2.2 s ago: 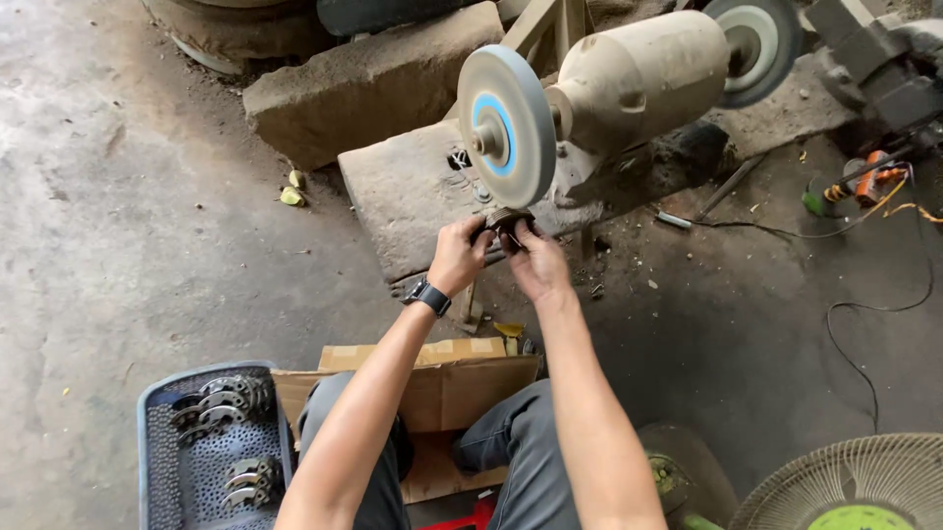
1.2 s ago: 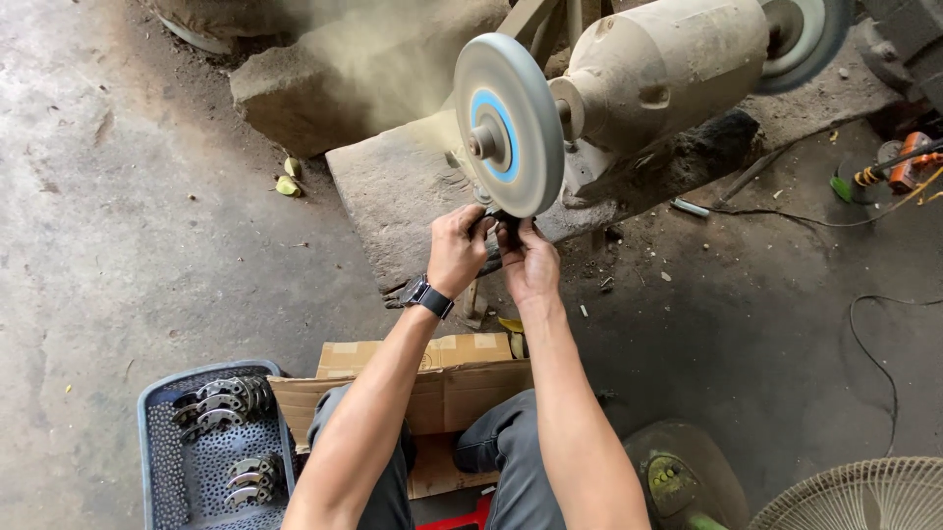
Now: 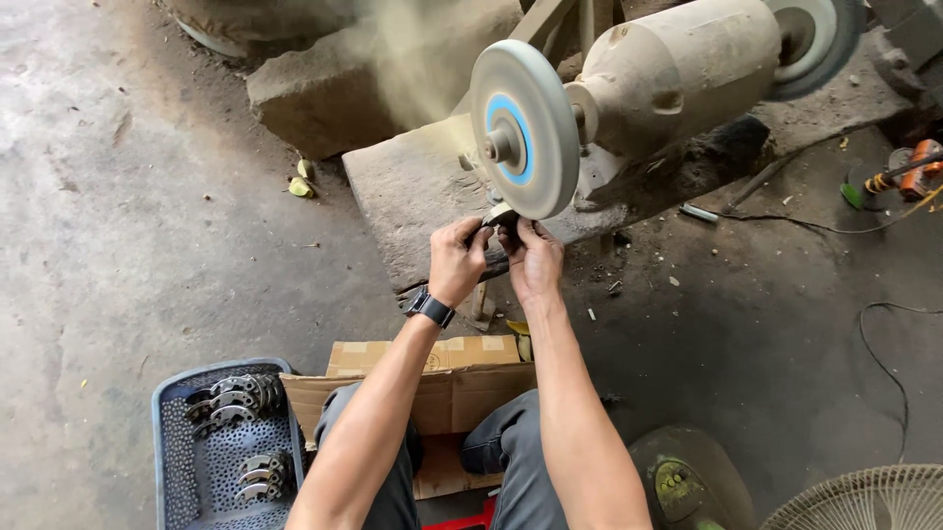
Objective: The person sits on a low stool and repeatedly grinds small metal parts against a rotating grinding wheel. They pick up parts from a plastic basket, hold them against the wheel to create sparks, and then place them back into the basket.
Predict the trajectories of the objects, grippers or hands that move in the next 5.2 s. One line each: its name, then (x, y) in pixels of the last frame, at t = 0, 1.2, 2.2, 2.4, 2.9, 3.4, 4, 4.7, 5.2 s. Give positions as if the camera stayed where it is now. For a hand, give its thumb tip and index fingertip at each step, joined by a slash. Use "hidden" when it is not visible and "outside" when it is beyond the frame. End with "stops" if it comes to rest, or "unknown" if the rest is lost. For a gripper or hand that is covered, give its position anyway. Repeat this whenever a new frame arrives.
curved metal brake shoe: (500, 215) (511, 222) (496, 218) (498, 217) (505, 211) (494, 219) (480, 212) (494, 215) (499, 221)
left hand: (486, 230)/(483, 224) (500, 234)/(499, 224) (485, 244)/(488, 243) (485, 241)/(485, 238) (488, 236)/(489, 230) (479, 241)/(482, 231) (458, 234)/(459, 224) (482, 233)/(479, 224) (482, 240)/(484, 234)
right hand: (524, 217)/(516, 210) (540, 217)/(531, 211) (515, 215)/(510, 207) (516, 214)/(510, 206) (526, 211)/(518, 205) (517, 215)/(508, 211) (501, 213)/(489, 210) (520, 214)/(511, 207) (522, 221)/(513, 215)

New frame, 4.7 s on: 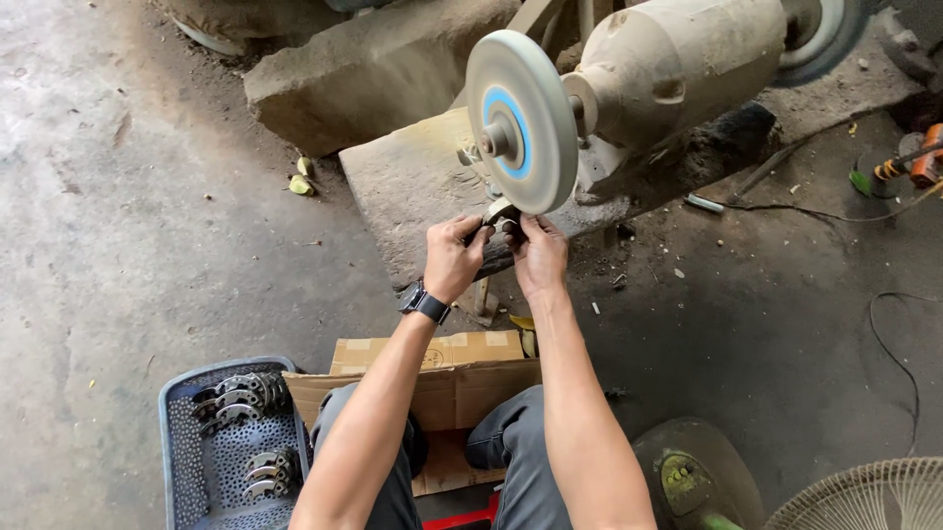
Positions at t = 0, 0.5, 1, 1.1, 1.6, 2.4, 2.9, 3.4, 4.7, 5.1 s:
curved metal brake shoe: (500, 212) (507, 219) (497, 221) (498, 222) (507, 216) (525, 219) (529, 226) (522, 225) (509, 213) (423, 252)
left hand: (487, 230)/(484, 221) (487, 237)/(489, 231) (482, 233)/(481, 222) (483, 231)/(483, 224) (490, 229)/(487, 215) (512, 220)/(510, 211) (505, 230)/(503, 222) (505, 234)/(505, 234) (477, 228)/(481, 215) (416, 282)/(415, 262)
right hand: (526, 210)/(518, 204) (528, 218)/(519, 212) (522, 218)/(511, 213) (526, 218)/(513, 212) (534, 219)/(522, 213) (556, 216)/(545, 210) (551, 227)/(537, 222) (546, 217)/(537, 215) (530, 214)/(523, 207) (453, 222)/(442, 226)

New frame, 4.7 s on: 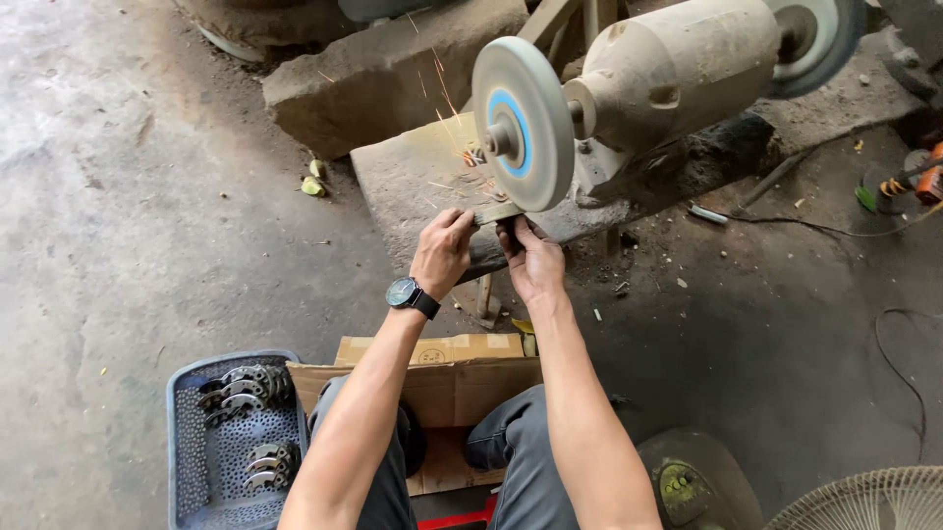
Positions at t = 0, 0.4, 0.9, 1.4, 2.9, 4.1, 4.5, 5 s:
curved metal brake shoe: (498, 213) (426, 241) (208, 364) (256, 374) hidden (191, 420) stops
left hand: (470, 231)/(474, 218) (409, 281)/(408, 262) (215, 400)/(205, 385) (253, 400)/(249, 392) (566, 347)/(574, 329) (475, 258)/(474, 246) (471, 241)/(470, 235) (471, 238)/(469, 230)
right hand: (523, 218)/(516, 213) (446, 225)/(436, 229) (263, 314)/(265, 313) (263, 332)/(266, 329) (535, 359)/(554, 360) (516, 243)/(509, 233) (515, 235)/(505, 226) (511, 236)/(504, 224)

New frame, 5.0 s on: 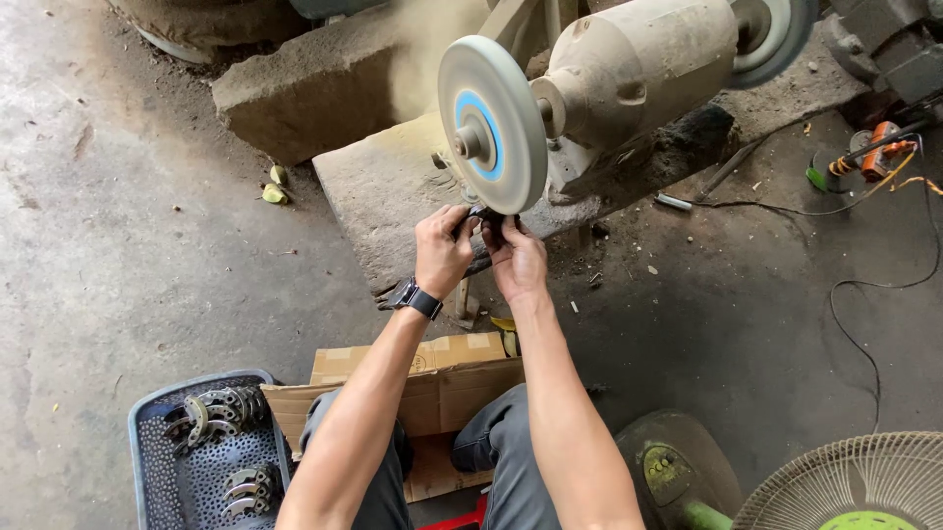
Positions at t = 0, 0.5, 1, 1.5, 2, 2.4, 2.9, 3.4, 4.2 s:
left hand: (473, 219)/(471, 212) (475, 217)/(473, 210) (474, 225)/(471, 215) (476, 222)/(473, 212) (462, 235)/(460, 224) (481, 238)/(479, 230) (462, 237)/(462, 230) (470, 233)/(467, 226) (469, 247)/(469, 239)

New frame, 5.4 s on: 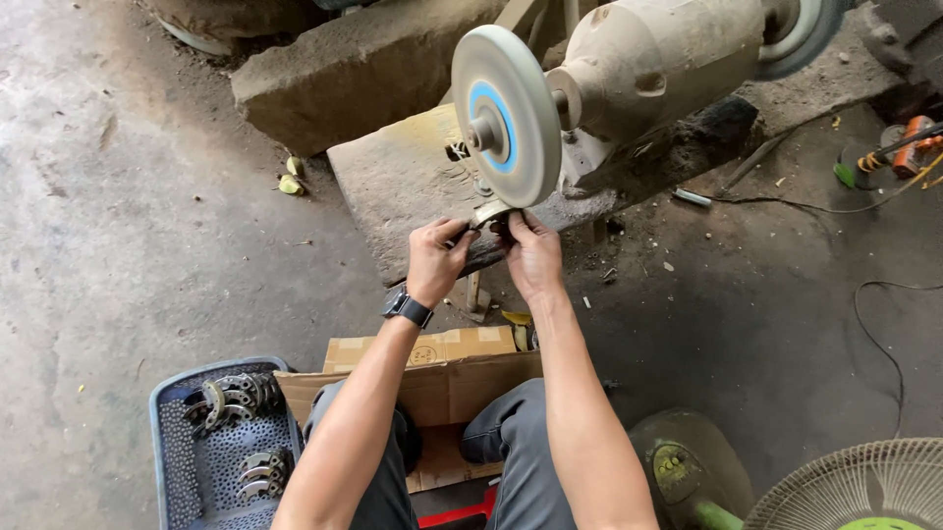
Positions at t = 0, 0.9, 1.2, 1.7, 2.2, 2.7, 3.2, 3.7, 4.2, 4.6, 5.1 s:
curved metal brake shoe: (489, 212) (505, 213) (508, 210) (511, 210) (495, 209) (479, 198) (527, 218) (488, 208) (496, 211) (510, 207) (463, 205)
left hand: (472, 232)/(471, 221) (491, 214)/(486, 211) (492, 209)/(491, 204) (494, 214)/(489, 208) (473, 225)/(473, 213) (457, 222)/(457, 209) (502, 216)/(501, 212) (479, 233)/(480, 230) (462, 225)/(474, 209) (475, 219)/(489, 198) (435, 230)/(437, 218)
right hand: (513, 215)/(508, 210) (534, 213)/(523, 206) (534, 209)/(524, 204) (538, 208)/(526, 203) (515, 218)/(507, 212) (499, 206)/(490, 198) (543, 223)/(532, 220) (513, 206)/(506, 204) (520, 216)/(510, 210) (534, 213)/(526, 206) (487, 205)/(478, 202)

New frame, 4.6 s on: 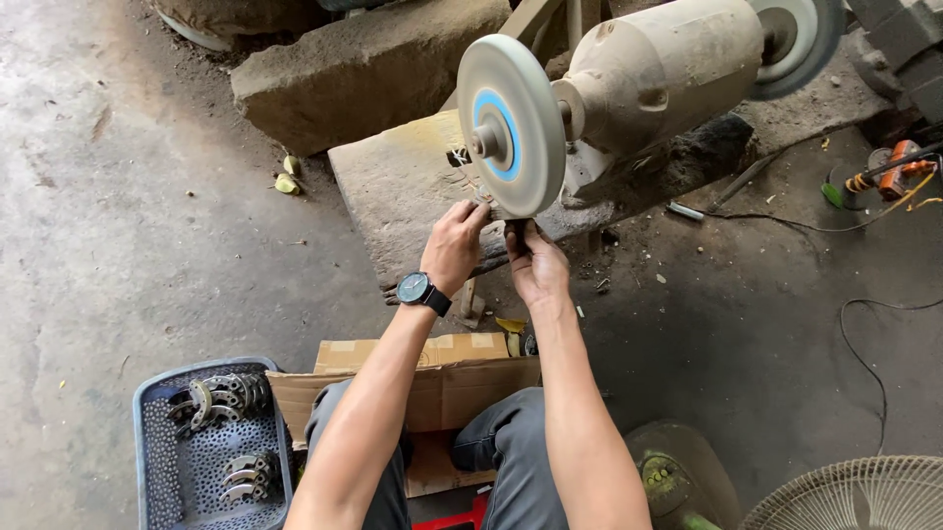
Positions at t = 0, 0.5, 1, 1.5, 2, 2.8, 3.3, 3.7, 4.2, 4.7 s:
curved metal brake shoe: (508, 215) (461, 213) (293, 310) (185, 393) (222, 380) hidden hidden hidden hidden (166, 435)
curved metal brake shoe: hidden (598, 373) (598, 373) (598, 373) (598, 373) (598, 373) (598, 373) (585, 348) (559, 299) (477, 246)
left hand: (473, 226)/(488, 206) (433, 236)/(436, 224) (309, 353)/(303, 328) (200, 416)/(189, 406) (233, 403)/(235, 399) (548, 337)/(556, 325) (559, 337)/(570, 325) (553, 338)/(564, 324) (526, 325)/(525, 298) (457, 257)/(451, 251)
right hand: (532, 221)/(524, 214) (486, 213)/(477, 209) (309, 279)/(305, 291) (216, 350)/(218, 345) (224, 346)/(223, 341) (565, 280)/(561, 277) (525, 339)/(536, 327) (575, 374)/(579, 359) (578, 300)/(564, 292) (501, 244)/(489, 237)

